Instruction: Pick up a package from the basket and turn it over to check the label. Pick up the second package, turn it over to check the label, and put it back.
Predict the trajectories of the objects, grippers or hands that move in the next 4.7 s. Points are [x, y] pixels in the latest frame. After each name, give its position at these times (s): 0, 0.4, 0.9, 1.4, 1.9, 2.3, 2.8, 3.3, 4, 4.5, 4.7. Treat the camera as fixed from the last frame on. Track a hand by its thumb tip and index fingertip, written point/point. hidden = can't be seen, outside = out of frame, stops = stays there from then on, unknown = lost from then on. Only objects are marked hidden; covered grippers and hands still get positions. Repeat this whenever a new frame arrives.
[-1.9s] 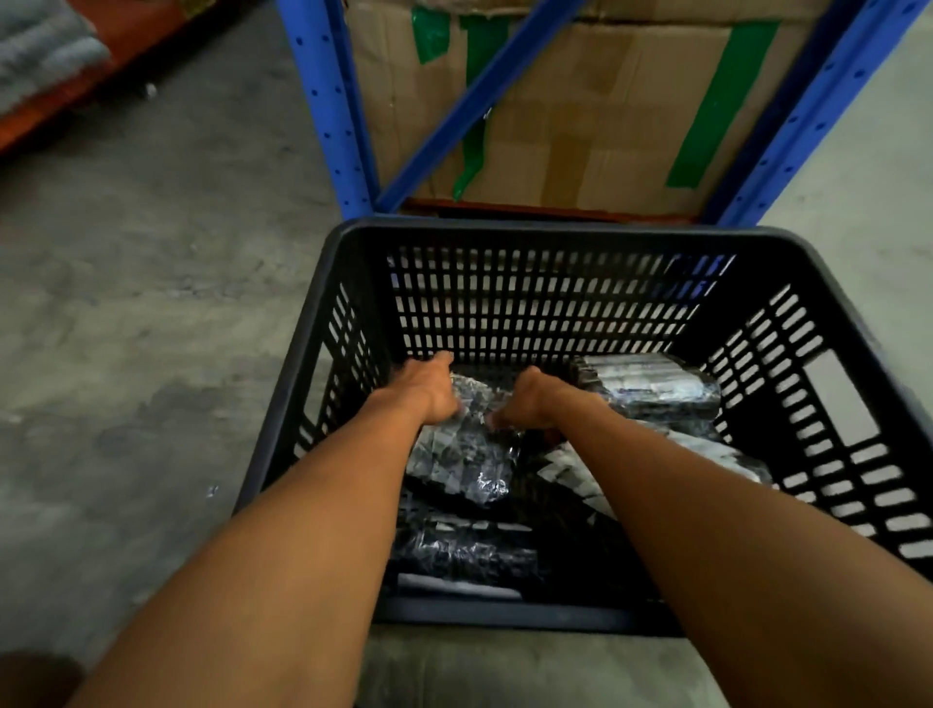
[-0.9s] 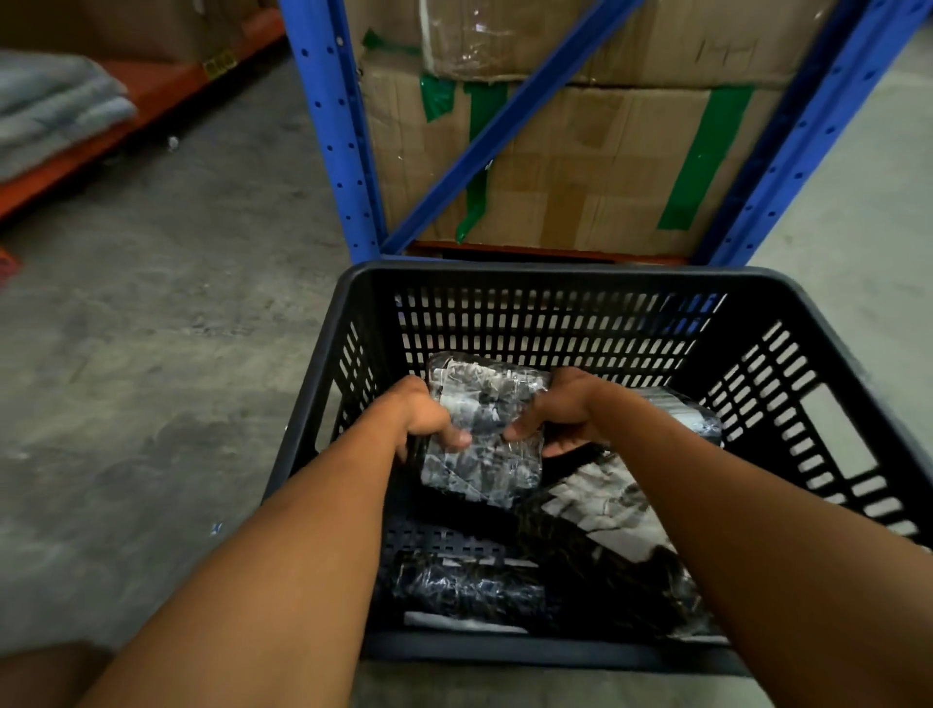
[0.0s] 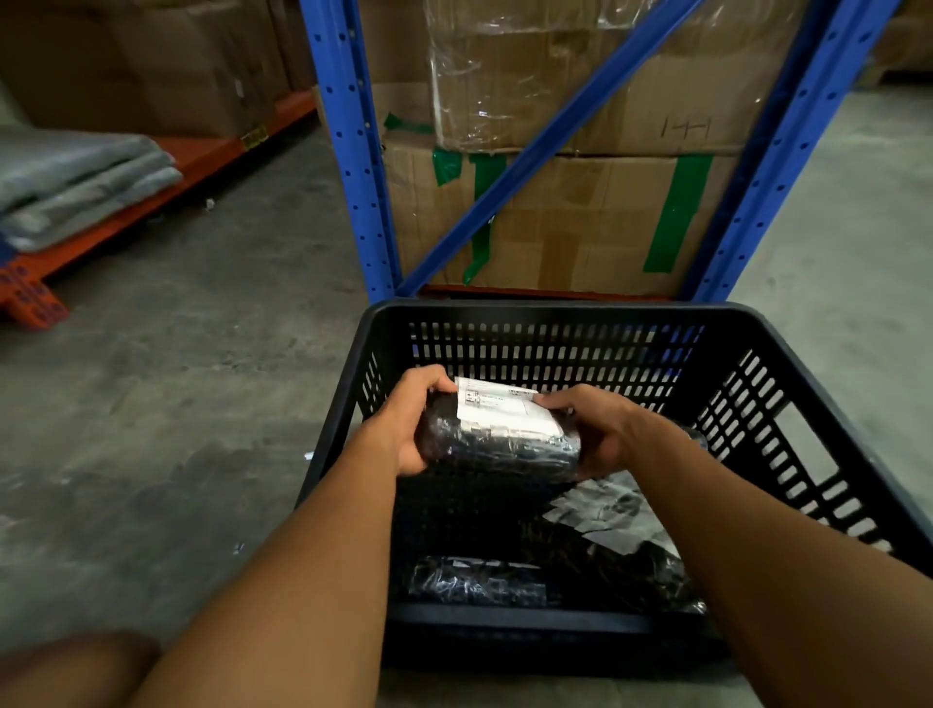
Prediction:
black wrapped package with white label: [499, 434] [499, 414] [500, 413] [479, 448] [469, 472] stops
black wrapped package with white label: [641, 429] [641, 429] [641, 429] [641, 429] [641, 429] [641, 429] [647, 426] [573, 403] [503, 355] [500, 360] [498, 380]
left hand: [464, 395]/[473, 400] [479, 409]/[472, 382] [487, 411]/[455, 383] [463, 471]/[437, 446] [456, 500]/[417, 464] [529, 412]/[512, 403] [624, 414]/[603, 426] [542, 395]/[528, 408] [484, 380]/[481, 381] [480, 280]/[529, 332] [484, 347]/[507, 361]
right hand: [529, 404]/[530, 422] [536, 406]/[531, 401] [528, 436]/[527, 402] [490, 475]/[500, 454] [481, 501]/[502, 477] [609, 375]/[615, 374] [657, 405]/[669, 428] [591, 380]/[602, 412] [526, 346]/[536, 350] [535, 352]/[497, 322] [530, 369]/[508, 353]

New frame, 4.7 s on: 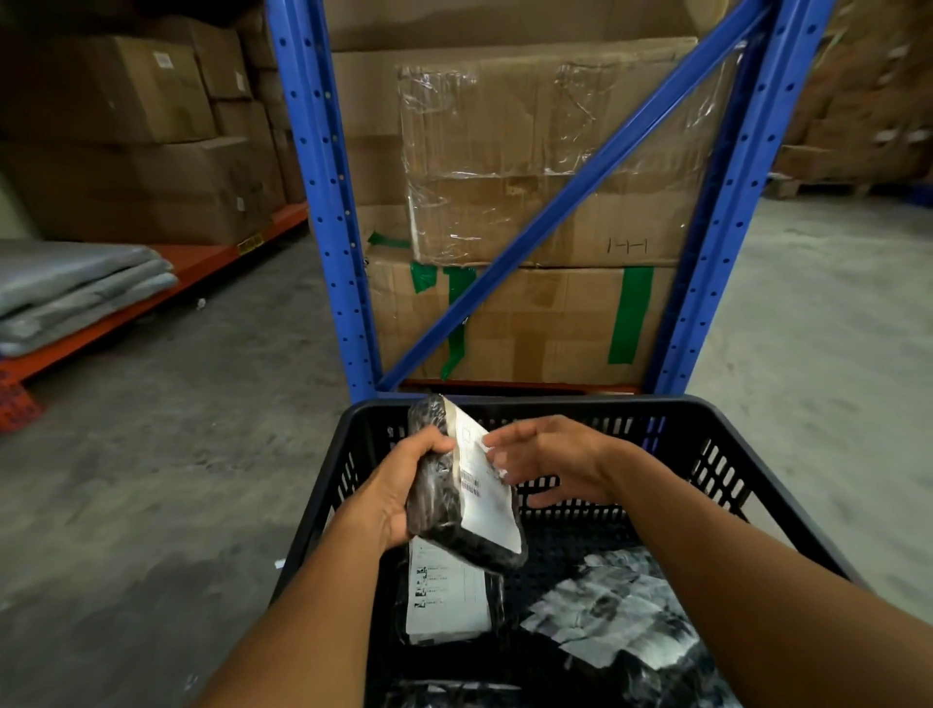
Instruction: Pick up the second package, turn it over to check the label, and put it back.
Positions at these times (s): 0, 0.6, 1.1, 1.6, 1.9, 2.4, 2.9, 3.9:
black wrapped package with white label: [466, 485] [482, 476] [519, 492] [494, 421] [497, 453] [456, 523] [445, 553] [438, 558]
left hand: [456, 448]/[480, 459] [438, 461]/[460, 451] [477, 513]/[478, 455] [478, 462]/[474, 437] [461, 486]/[465, 449] [421, 539]/[426, 525] [417, 570]/[422, 556] [415, 578]/[414, 570]
right hand: [501, 467]/[480, 451] [522, 476]/[539, 466] [521, 452]/[508, 424] [526, 461]/[530, 436] [532, 454]/[536, 442] [479, 535]/[497, 516] [462, 581]/[485, 558] [464, 579]/[487, 554]

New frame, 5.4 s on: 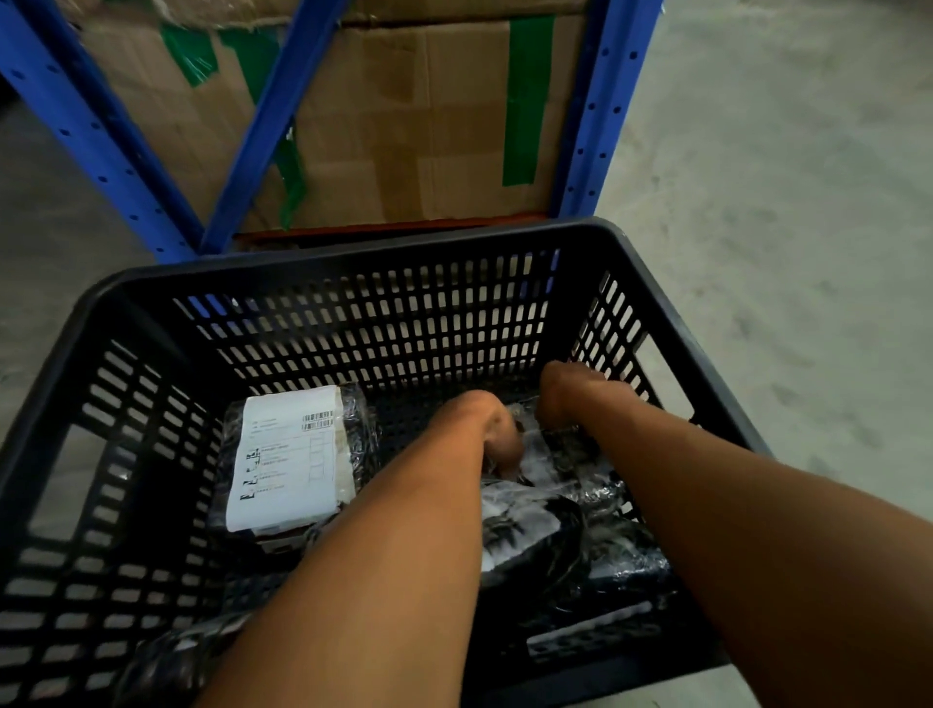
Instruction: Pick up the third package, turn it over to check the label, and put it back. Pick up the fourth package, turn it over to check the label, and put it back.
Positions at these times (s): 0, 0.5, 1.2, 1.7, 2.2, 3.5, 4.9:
black wrapped package with white label: [551, 450] [515, 425] [515, 435] [406, 383] [272, 347] [522, 432] [512, 522]
black wrapped package with white label: [518, 540] [518, 540] [518, 540] [518, 540] [518, 540] [518, 540] [453, 515]
left hand: [513, 467]/[489, 467] [511, 413]/[472, 418] [494, 458]/[464, 451] [353, 346]/[349, 353] [227, 407]/[285, 343] [496, 435]/[469, 434] [388, 472]/[368, 500]
right hand: [545, 410]/[548, 398] [514, 363]/[540, 384] [497, 385]/[544, 393] [454, 348]/[460, 361] [397, 383]/[349, 337] [552, 433]/[576, 413] [492, 450]/[509, 483]

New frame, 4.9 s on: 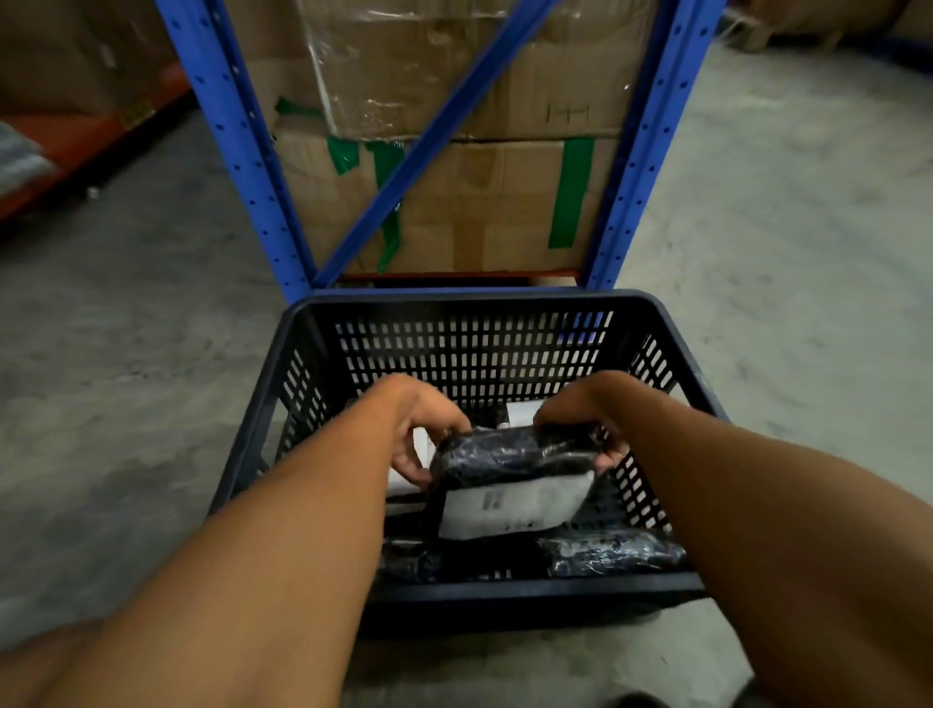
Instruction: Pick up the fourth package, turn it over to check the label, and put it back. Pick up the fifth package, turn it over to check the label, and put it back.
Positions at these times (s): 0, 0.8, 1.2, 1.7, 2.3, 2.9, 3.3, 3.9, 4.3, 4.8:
black wrapped package with white label: [513, 479] [495, 340] [524, 320] [552, 389] [559, 414] [554, 418] [566, 476] stops
black wrapped package with white label: [612, 553] [612, 553] [612, 553] [612, 553] [612, 553] [612, 553] [612, 553] [581, 528] [511, 400] [512, 388]
left hand: [471, 445]/[453, 466] [474, 235]/[469, 275] [509, 282]/[425, 273] [533, 401]/[489, 378] [541, 454]/[497, 408] [540, 451]/[497, 414] [545, 496]/[498, 489] [539, 482]/[517, 507] [473, 333]/[469, 360] [479, 367]/[466, 386]
right hand: [543, 434]/[555, 455] [538, 263]/[548, 332] [545, 300]/[534, 319] [556, 408]/[586, 388] [565, 434]/[598, 416] [559, 441]/[587, 430] [602, 494]/[621, 476] [590, 494]/[614, 508] [559, 285]/[555, 359] [537, 352]/[558, 370]

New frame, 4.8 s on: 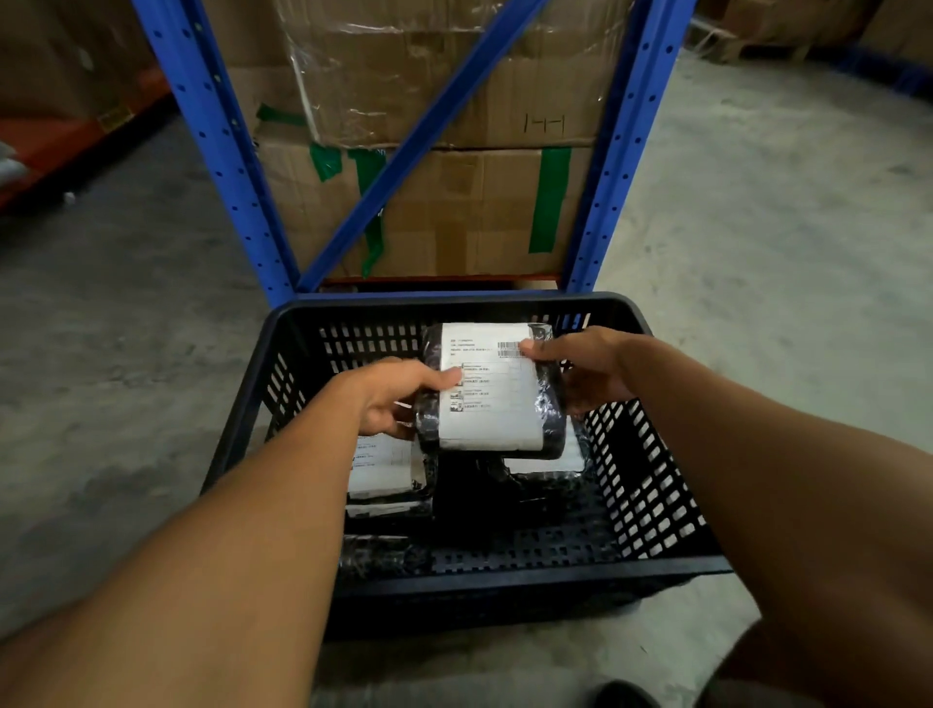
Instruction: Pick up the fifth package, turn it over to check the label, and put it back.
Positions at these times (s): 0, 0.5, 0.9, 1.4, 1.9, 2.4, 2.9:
black wrapped package with white label: [491, 388] [549, 402] [542, 412] stops
black wrapped package with white label: [382, 556] [382, 556] [382, 556] [382, 556] [382, 556] [366, 529] [398, 393]
left hand: [460, 369]/[448, 388] [523, 404]/[497, 395] [512, 416]/[489, 413] [515, 411]/[485, 409] [354, 420]/[350, 421] [331, 540]/[334, 497] [368, 398]/[355, 357]
right hand: [516, 353]/[537, 371] [565, 398]/[581, 390] [556, 408]/[574, 403] [560, 401]/[580, 401] [452, 401]/[462, 405] [410, 530]/[413, 498] [441, 325]/[457, 338]

